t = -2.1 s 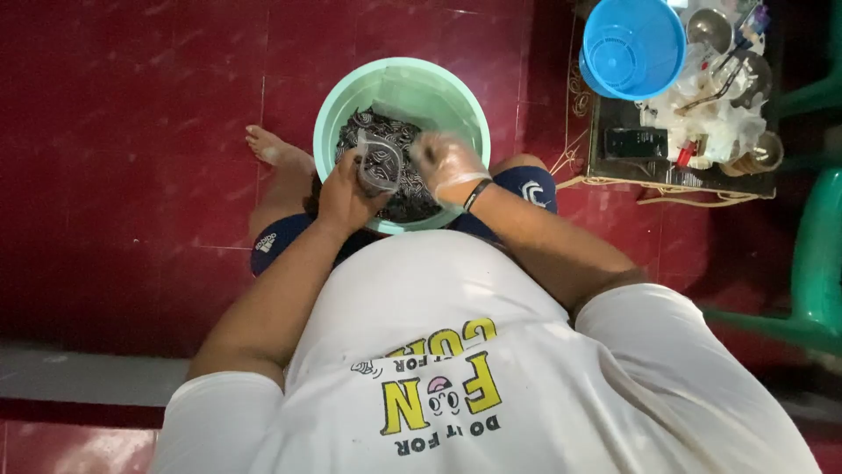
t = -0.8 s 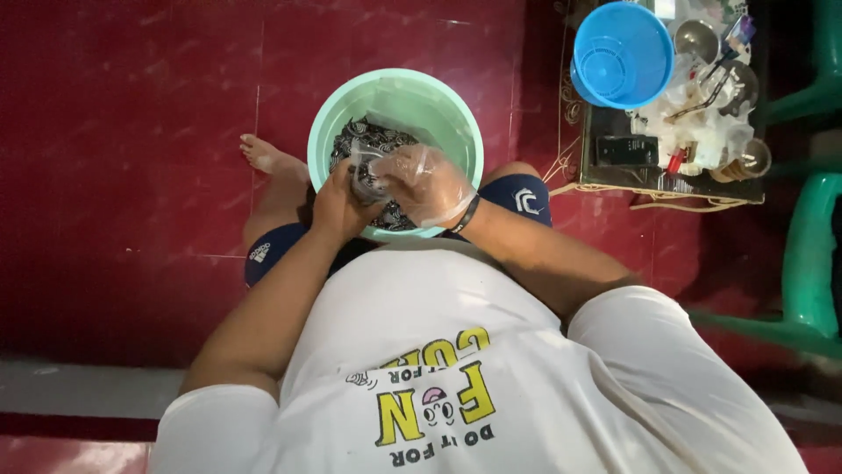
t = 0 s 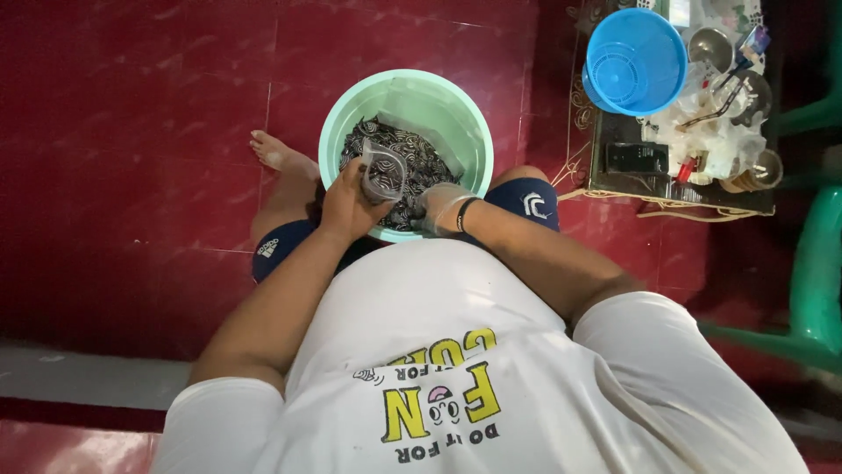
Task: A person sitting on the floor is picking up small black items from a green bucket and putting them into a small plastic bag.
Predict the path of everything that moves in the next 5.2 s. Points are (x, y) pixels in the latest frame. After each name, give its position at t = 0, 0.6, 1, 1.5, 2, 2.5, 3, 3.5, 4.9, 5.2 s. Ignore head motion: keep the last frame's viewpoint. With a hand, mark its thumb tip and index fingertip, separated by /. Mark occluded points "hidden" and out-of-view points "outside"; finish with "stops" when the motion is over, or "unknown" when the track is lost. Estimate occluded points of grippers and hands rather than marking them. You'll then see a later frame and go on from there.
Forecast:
left hand: (401, 202)/(377, 164) (397, 202)/(373, 161) (393, 203)/(369, 160) (395, 203)/(370, 161) (398, 205)/(370, 162) (401, 205)/(374, 160) (400, 201)/(377, 161) (393, 202)/(369, 160) (359, 163)/(372, 157) (371, 180)/(373, 161)
right hand: (423, 216)/(426, 217) (428, 214)/(428, 218) (428, 210)/(426, 216) (431, 217)/(430, 219) (413, 206)/(418, 209) (424, 216)/(434, 222) (431, 213)/(439, 218) (416, 209)/(427, 204) (434, 204)/(444, 209) (417, 189)/(424, 197)

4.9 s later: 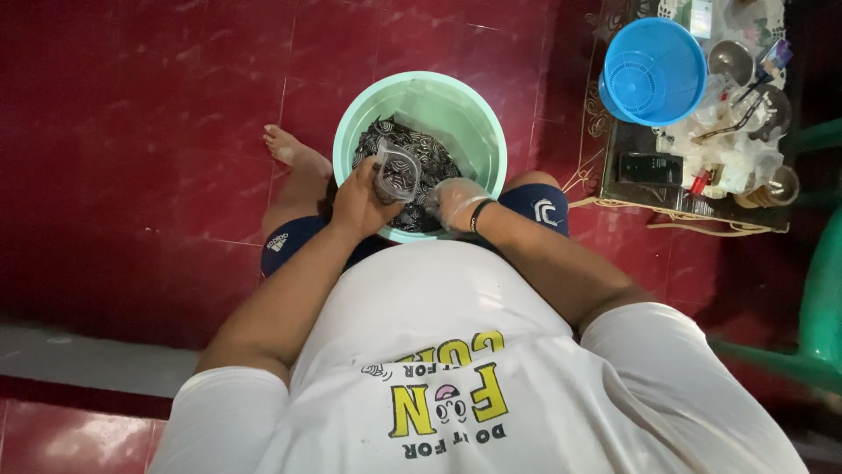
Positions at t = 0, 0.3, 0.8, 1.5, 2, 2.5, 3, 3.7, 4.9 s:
left hand: (374, 161)/(386, 155) (385, 179)/(387, 159) (409, 204)/(385, 161) (409, 206)/(382, 159) (418, 206)/(392, 161) (386, 180)/(381, 153) (416, 204)/(383, 169) (411, 212)/(380, 173) (410, 209)/(380, 170)
right hand: (446, 205)/(455, 210) (430, 189)/(436, 198) (438, 167)/(425, 157) (436, 216)/(449, 217) (432, 213)/(439, 221) (441, 209)/(432, 186) (441, 207)/(441, 211) (440, 216)/(435, 207) (431, 203)/(429, 202)

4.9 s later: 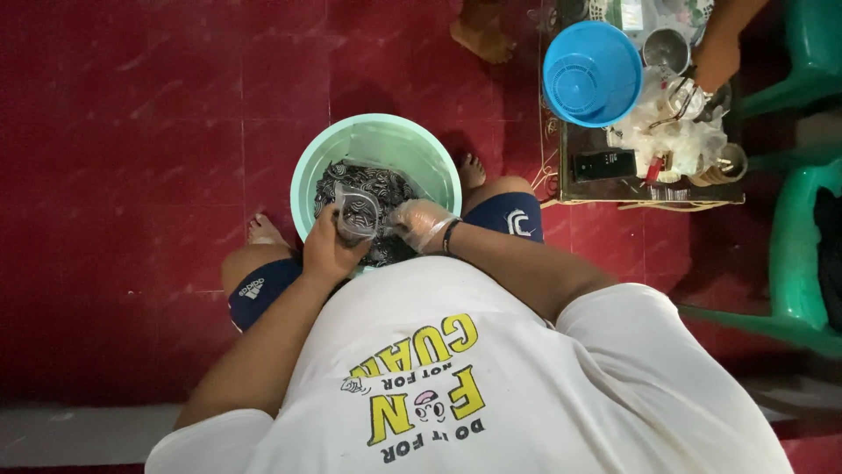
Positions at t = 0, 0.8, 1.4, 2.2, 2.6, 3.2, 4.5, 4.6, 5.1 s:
right hand: (397, 229)/(395, 228) (396, 227)/(391, 220) (398, 191)/(391, 183) (380, 258)/(369, 217) (405, 237)/(406, 226) (365, 213)/(389, 231) (391, 235)/(388, 232) (391, 228)/(388, 227) (390, 232)/(390, 234)

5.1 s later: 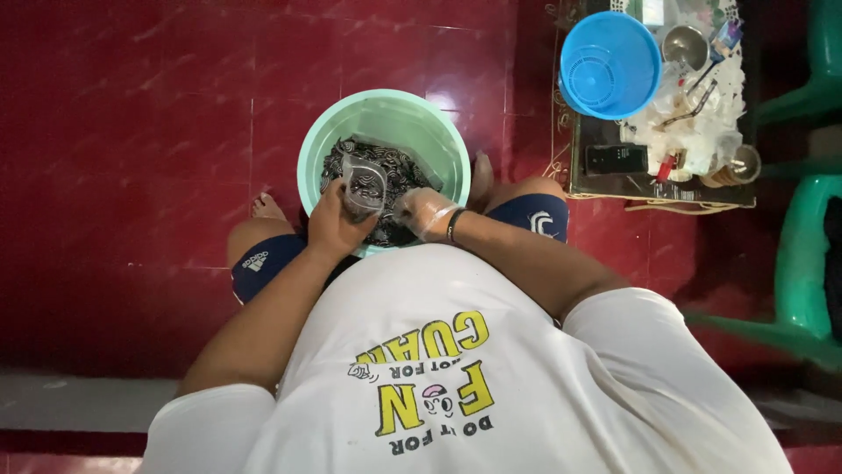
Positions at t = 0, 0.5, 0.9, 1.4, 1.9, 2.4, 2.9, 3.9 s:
right hand: (400, 218)/(399, 220) (401, 228)/(405, 222) (396, 229)/(404, 222) (418, 223)/(418, 221) (412, 225)/(417, 228) (408, 212)/(410, 225) (407, 172)/(402, 163) (418, 221)/(425, 226)

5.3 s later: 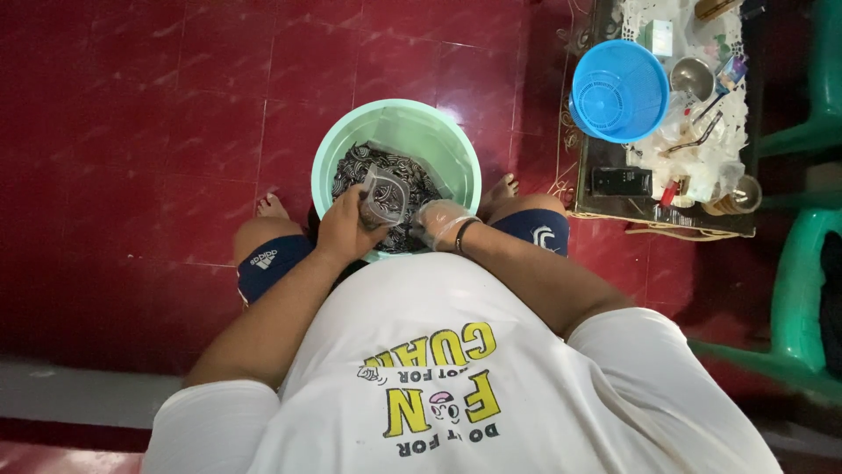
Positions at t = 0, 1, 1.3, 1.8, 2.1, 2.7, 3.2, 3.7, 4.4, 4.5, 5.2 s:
left hand: (390, 227)/(365, 189) (390, 230)/(365, 189) (389, 228)/(366, 191) (392, 225)/(364, 187) (393, 224)/(367, 188) (394, 225)/(369, 187) (399, 227)/(371, 181) (391, 215)/(378, 171) (389, 227)/(369, 185) (391, 224)/(374, 186) (391, 228)/(375, 189)
right hand: (421, 231)/(426, 231) (429, 234)/(433, 236) (429, 236)/(433, 233) (423, 232)/(429, 235) (424, 234)/(428, 233) (426, 172)/(426, 174) (385, 227)/(390, 215) (409, 205)/(404, 213) (425, 227)/(431, 230) (430, 228)/(433, 232) (421, 176)/(418, 180)

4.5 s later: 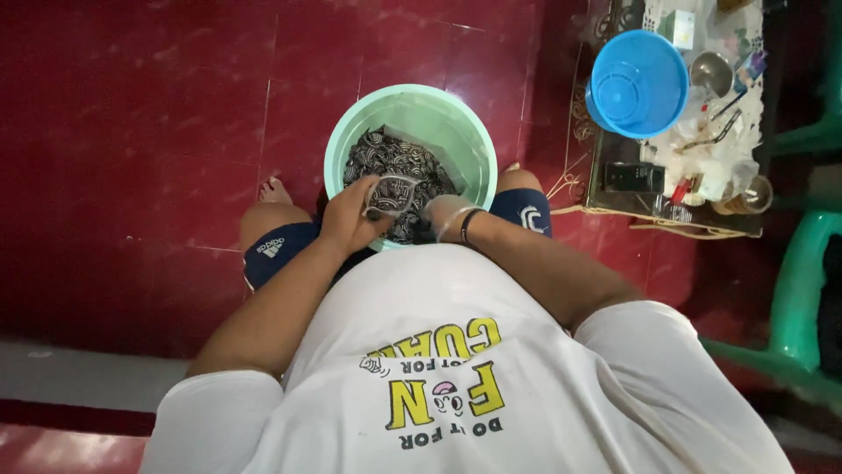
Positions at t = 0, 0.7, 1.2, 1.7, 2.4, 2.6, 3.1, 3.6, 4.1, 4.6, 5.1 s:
right hand: (437, 222)/(439, 226) (433, 170)/(430, 173) (424, 186)/(417, 180) (426, 219)/(429, 224) (440, 172)/(441, 166) (420, 188)/(417, 183) (418, 192)/(417, 196) (421, 202)/(423, 208) (423, 223)/(425, 227) (427, 182)/(424, 179) (426, 199)/(404, 178)

